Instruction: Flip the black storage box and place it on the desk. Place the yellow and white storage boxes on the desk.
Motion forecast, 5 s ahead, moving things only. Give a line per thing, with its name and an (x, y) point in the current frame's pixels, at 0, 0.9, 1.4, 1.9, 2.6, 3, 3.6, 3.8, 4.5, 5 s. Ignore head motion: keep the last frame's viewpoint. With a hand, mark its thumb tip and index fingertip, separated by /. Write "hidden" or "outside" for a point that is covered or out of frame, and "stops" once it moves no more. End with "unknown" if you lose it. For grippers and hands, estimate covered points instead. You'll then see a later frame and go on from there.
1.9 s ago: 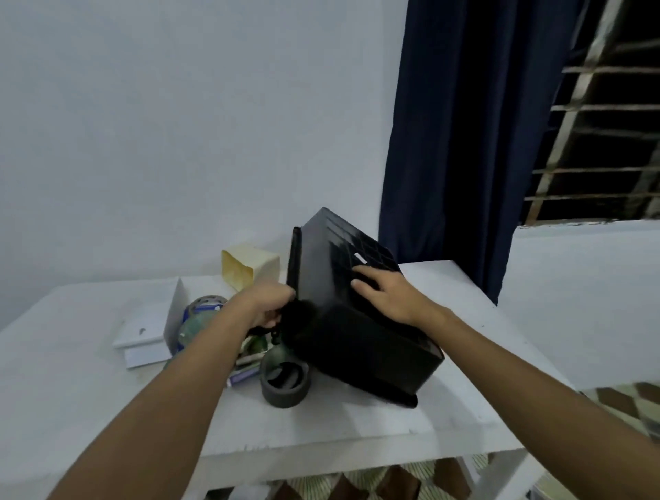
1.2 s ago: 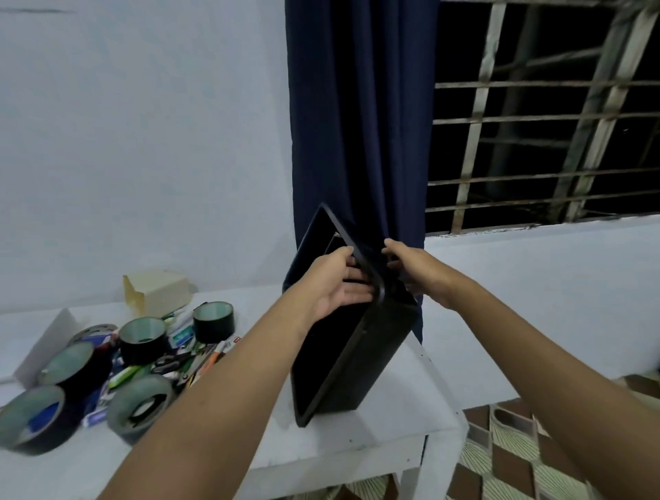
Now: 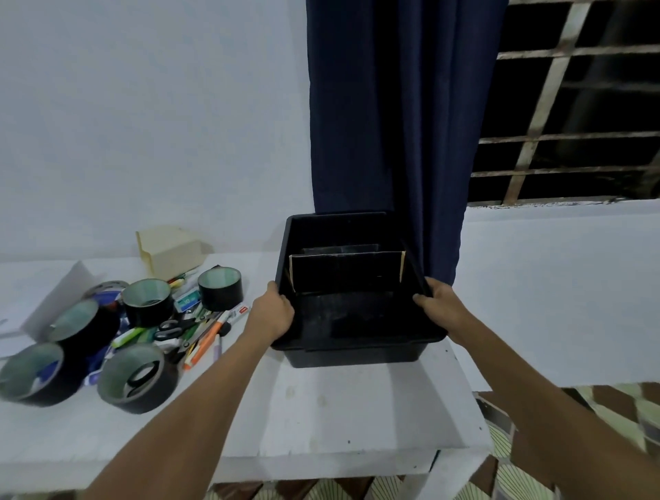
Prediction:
black storage box: (354, 291) (359, 276) stops
yellow storage box: (169, 253) (169, 253) (165, 252) (173, 235) (246, 229) (244, 235) (242, 236) stops
white storage box: (43, 307) (43, 307) (43, 307) (43, 307) (43, 307) (43, 307) (43, 307) (44, 308) (47, 312) (57, 261)
left hand: (280, 294)/(278, 293) (173, 224)/(175, 215) (128, 247)/(148, 224) (149, 215)/(154, 220) (222, 222)/(223, 234) (228, 227)/(223, 238) (229, 217)/(221, 233) (178, 200)/(181, 206) outside outside
right hand: (417, 296)/(409, 284) (245, 223)/(249, 202) (143, 254)/(172, 243) (170, 209)/(185, 218) (257, 223)/(263, 214) (258, 231)/(253, 224) (253, 226)/(256, 219) (208, 219)/(215, 205) (3, 326)/(22, 290) (51, 242)/(51, 218)

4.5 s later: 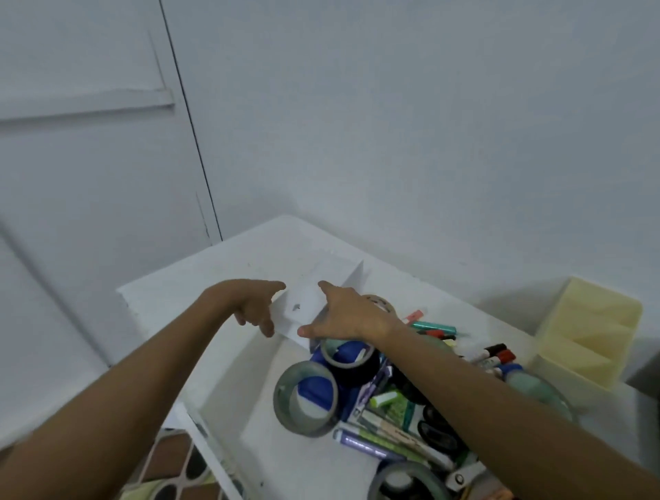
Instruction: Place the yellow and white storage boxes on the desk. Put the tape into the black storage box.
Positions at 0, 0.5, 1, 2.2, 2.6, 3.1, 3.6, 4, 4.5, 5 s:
white storage box: (315, 299) (346, 253) (464, 249) (483, 264) (483, 265) (488, 268) stops
black tape roll: (350, 358) (350, 358) (350, 358) (350, 358) (350, 358) (350, 358) (362, 347) (523, 284) outside outside
black tape roll: (409, 383) (409, 383) (409, 383) (409, 383) (409, 383) (409, 383) (415, 358) (604, 318) outside outside
left hand: (271, 332)/(285, 289) (328, 222)/(314, 237) (457, 202)/(450, 213) (471, 254)/(477, 235) (472, 257)/(470, 239) (398, 318)/(386, 310) (359, 355)/(357, 348) (520, 287)/(528, 287) outside outside
right hand: (299, 329)/(319, 285) (368, 253)/(375, 221) (475, 230)/(486, 224) (496, 247)/(516, 234) (498, 249)/(545, 230) (423, 340)/(430, 328) (437, 375)/(432, 369) (653, 343)/(629, 334) outside outside

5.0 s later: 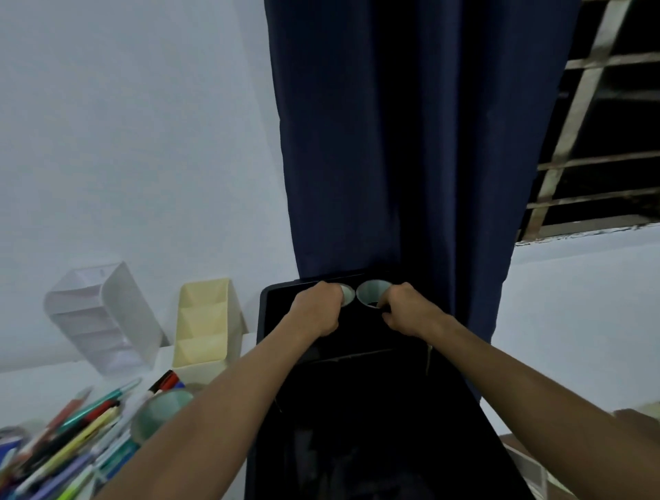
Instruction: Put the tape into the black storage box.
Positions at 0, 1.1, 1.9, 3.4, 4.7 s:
black tape roll: (340, 303) (321, 319) (327, 318) stops
black tape roll: (161, 418) (161, 418) (168, 435) (354, 307) (355, 337)
black tape roll: outside outside outside (309, 313) (313, 343)
left hand: (330, 310)/(333, 305) (302, 319)/(299, 318) outside (295, 319)/(298, 316) (300, 355)/(311, 356)
right hand: (388, 315)/(382, 306) (339, 312)/(336, 305) (135, 461)/(149, 437) (375, 318)/(362, 307) (387, 340)/(361, 349)

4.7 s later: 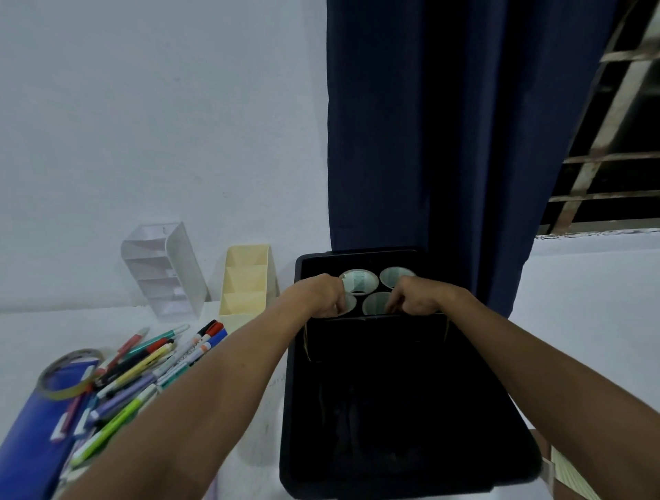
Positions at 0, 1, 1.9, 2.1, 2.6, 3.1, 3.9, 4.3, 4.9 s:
black tape roll: outside outside outside outside (147, 398) (362, 277) (375, 284) stops
thin yellow tape roll: (71, 374) hidden (64, 394) (55, 408) (85, 319) (300, 284) (338, 373) (340, 382) (338, 389)
left hand: (330, 313)/(339, 317) (132, 335)/(139, 325) (65, 404)/(45, 418) (57, 418)/(38, 443) (75, 343)/(82, 350) (292, 300)/(292, 301) (327, 380)/(323, 385) (320, 395)/(323, 385) (320, 378)/(326, 373)
right hand: (410, 307)/(385, 314) (182, 353)/(178, 354) (101, 486)/(111, 480) (106, 478)/(115, 477) (153, 369)/(160, 371) (383, 267)/(388, 277) (397, 280)/(401, 288) (388, 279)/(399, 288) (381, 271)/(396, 266)

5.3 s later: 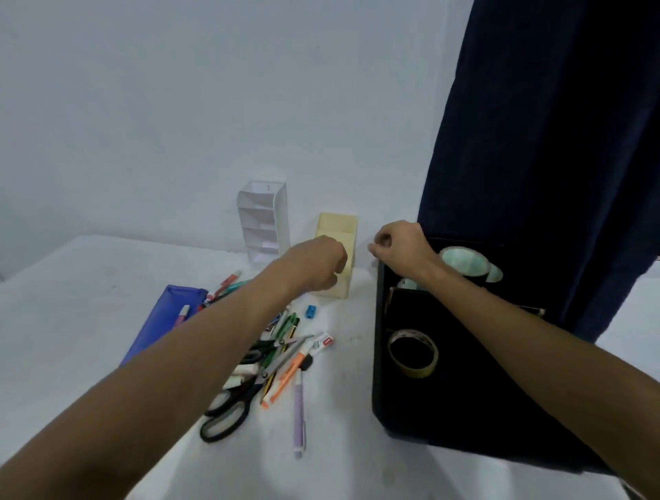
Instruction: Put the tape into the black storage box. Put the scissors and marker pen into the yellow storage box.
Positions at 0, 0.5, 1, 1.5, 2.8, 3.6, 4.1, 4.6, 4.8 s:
large black scissors: (243, 397) (243, 397) (243, 397) (242, 398) (276, 191) (326, 209) (323, 208) (311, 214) (311, 214)
small black scissors: (262, 350) (262, 350) (262, 350) (250, 348) (344, 188) (347, 208) (336, 217) stops
left hand: (332, 273)/(339, 266) (201, 287)/(212, 282) (215, 380)/(210, 379) (217, 422)/(194, 418) (257, 185)/(270, 180) (313, 202)/(324, 203) (317, 205)/(320, 200) (292, 207)/(295, 211) (269, 260)/(270, 258)
right hand: (370, 244)/(377, 246) (259, 292)/(260, 285) (249, 356)/(245, 333) (249, 362)/(238, 330) (340, 187)/(342, 177) (338, 206)/(344, 202) (320, 218)/(331, 208) (304, 235)/(301, 230) (282, 279)/(277, 278)

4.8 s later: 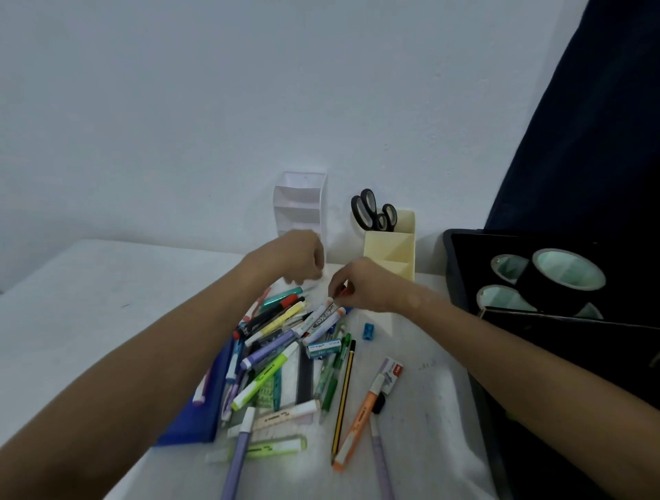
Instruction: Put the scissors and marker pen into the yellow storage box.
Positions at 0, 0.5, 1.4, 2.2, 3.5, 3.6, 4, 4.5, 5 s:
white marker with black cap: (313, 318) (331, 281) (371, 199) (372, 241) (369, 251) stops
white marker with blue cap: (324, 326) (319, 336) (397, 206) (380, 244) (377, 251) stops
white marker with red cap: (323, 319) (323, 319) (323, 319) (323, 319) (313, 331) (314, 331) (312, 328) (345, 245) (416, 217)
black marker with red cap: (266, 316) (266, 316) (266, 316) (266, 316) (266, 316) (269, 313) (265, 315) (319, 229) (397, 210)
left hand: (320, 273)/(319, 270) (308, 331)/(291, 336) (368, 181)/(369, 185) (370, 241)/(364, 249) (244, 323)/(231, 317) (242, 331)/(226, 327) (239, 334)/(235, 325) (311, 212)/(309, 212) (404, 191)/(401, 184)
right hand: (337, 297)/(330, 295) (326, 332)/(314, 332) (402, 202)/(397, 195) (378, 244)/(380, 246) (318, 326)/(303, 321) (320, 329)/(303, 328) (311, 330)/(307, 331) (348, 227)/(340, 218) (424, 201)/(419, 189)

